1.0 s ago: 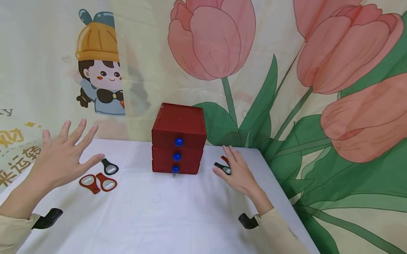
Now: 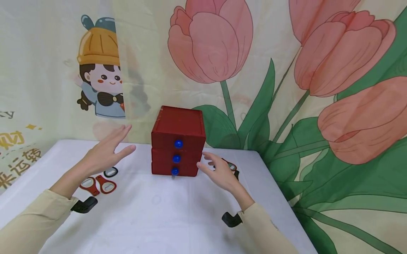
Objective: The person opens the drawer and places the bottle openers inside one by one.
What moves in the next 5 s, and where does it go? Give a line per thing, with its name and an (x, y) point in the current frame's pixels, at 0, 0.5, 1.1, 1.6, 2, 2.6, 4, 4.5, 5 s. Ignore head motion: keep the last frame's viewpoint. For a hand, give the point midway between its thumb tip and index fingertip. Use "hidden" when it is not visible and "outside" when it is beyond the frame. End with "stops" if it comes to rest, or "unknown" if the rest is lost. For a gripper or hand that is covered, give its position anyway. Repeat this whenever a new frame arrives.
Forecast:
left hand: (131, 137) (142, 128) (152, 121) (156, 120) (156, 120) unknown
right hand: (198, 159) (191, 155) (184, 148) (179, 147) (177, 146) (174, 144) (174, 147) (173, 151) (173, 155)

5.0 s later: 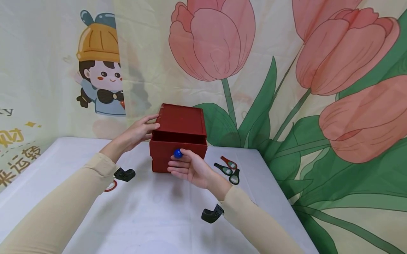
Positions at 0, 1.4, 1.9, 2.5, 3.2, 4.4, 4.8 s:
right hand: (174, 154) (173, 164) (173, 166) (173, 168) (212, 175) (237, 170) (236, 175)

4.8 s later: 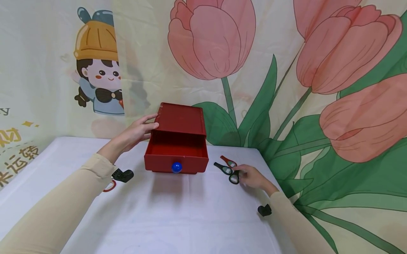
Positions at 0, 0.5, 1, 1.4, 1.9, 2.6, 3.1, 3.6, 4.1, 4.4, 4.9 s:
black bottle opener: (235, 177) (236, 178) (235, 179) (235, 179) (235, 180) (230, 168) (226, 148) (206, 138) (188, 138) (181, 139) (170, 144)
right hand: (236, 174) (236, 179) (235, 180) (236, 181) (236, 182) (233, 171) (228, 151) (210, 141) (192, 140) (185, 140) (172, 145)

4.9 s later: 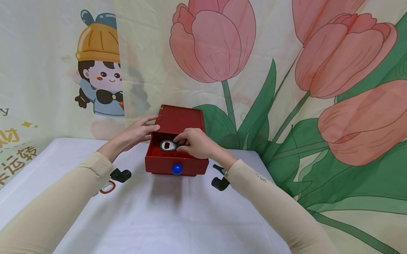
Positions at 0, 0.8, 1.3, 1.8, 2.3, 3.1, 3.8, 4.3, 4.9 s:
black bottle opener: (171, 146) (162, 154) stops
right hand: (173, 147) (165, 154) (168, 152) (193, 139) (218, 139) (224, 158) (220, 167) (218, 169) (219, 173)

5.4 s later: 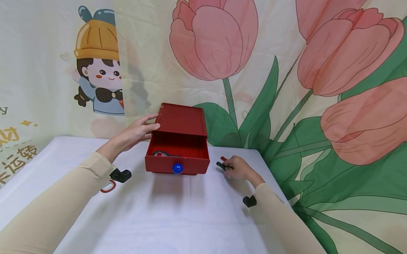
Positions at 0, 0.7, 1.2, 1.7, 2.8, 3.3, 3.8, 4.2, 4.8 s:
black bottle opener: (225, 166) (227, 149) (220, 141) (207, 140) (189, 148) (186, 153) (185, 155) stops
right hand: (223, 169) (225, 153) (217, 144) (204, 143) (187, 150) (185, 154) (183, 157) (183, 155) (199, 141)

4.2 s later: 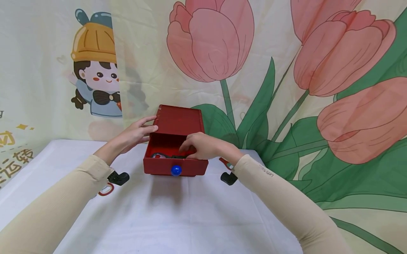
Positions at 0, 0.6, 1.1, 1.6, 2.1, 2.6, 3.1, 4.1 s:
right hand: (182, 156) (197, 143) (211, 150) (211, 170) (197, 181) (182, 179) (172, 171) (172, 163)

